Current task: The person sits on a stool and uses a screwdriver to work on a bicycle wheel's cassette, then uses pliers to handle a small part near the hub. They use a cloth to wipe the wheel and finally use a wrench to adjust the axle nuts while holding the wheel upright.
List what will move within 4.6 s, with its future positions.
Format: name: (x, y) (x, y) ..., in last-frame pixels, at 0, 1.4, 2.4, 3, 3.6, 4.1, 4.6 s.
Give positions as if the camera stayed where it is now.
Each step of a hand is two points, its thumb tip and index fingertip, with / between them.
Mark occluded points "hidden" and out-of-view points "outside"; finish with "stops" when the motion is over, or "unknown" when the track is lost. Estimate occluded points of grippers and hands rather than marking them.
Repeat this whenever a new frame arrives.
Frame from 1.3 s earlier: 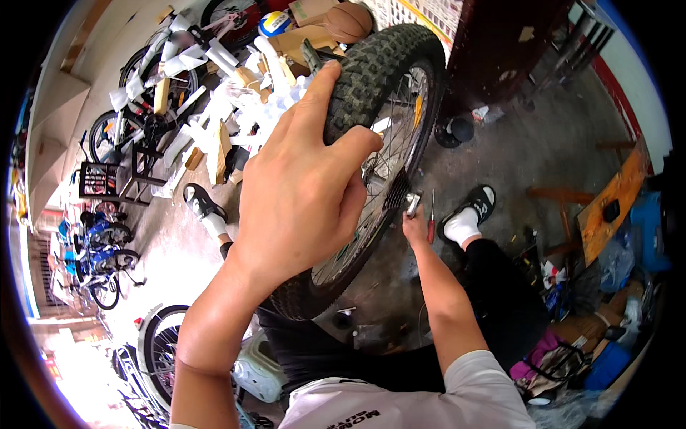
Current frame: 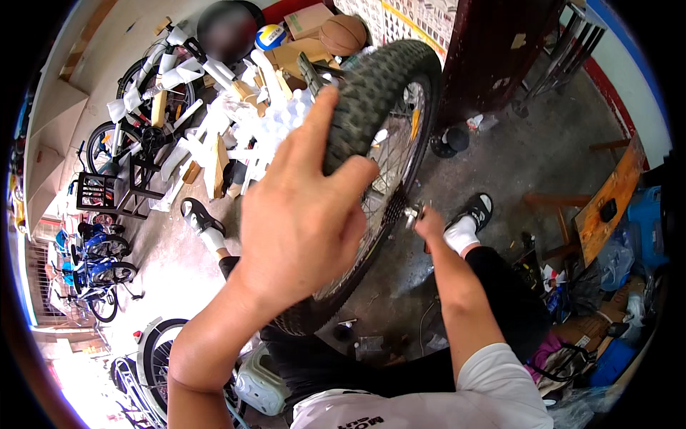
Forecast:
bicycle wheel with knobby tire: (364, 188) (354, 176) (356, 181) (376, 175) (362, 172) (348, 180) (354, 185)
silver adjustable wrench: (414, 217) (386, 215) (394, 223) (391, 235) (372, 265) (396, 265) (418, 234)
left hand: (335, 191)/(365, 169) (305, 164)/(326, 141) (307, 187)/(333, 165) (331, 179)/(359, 160) (303, 172)/(328, 150) (304, 160)/(322, 138) (318, 163)/(342, 141)
right hand: (410, 218)/(416, 216) (386, 229)/(392, 222) (383, 228)/(388, 229) (377, 249)/(382, 251) (356, 289)/(355, 291) (380, 277)/(378, 279) (410, 238)/(416, 239)

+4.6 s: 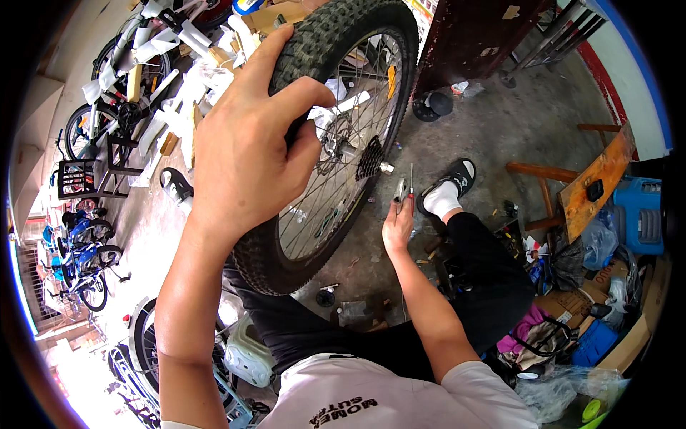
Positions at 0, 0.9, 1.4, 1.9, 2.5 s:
silver adjustable wrench: (400, 197) (384, 220) (389, 223) (383, 220) (372, 210)
left hand: (291, 123)/(318, 99) (299, 122)/(327, 99) (300, 123)/(321, 102) (309, 118)/(333, 97) (313, 110)/(335, 90)
right hand: (392, 202)/(397, 203) (367, 233)/(381, 220) (379, 232)/(379, 229) (370, 229)/(376, 222) (358, 224)/(370, 213)

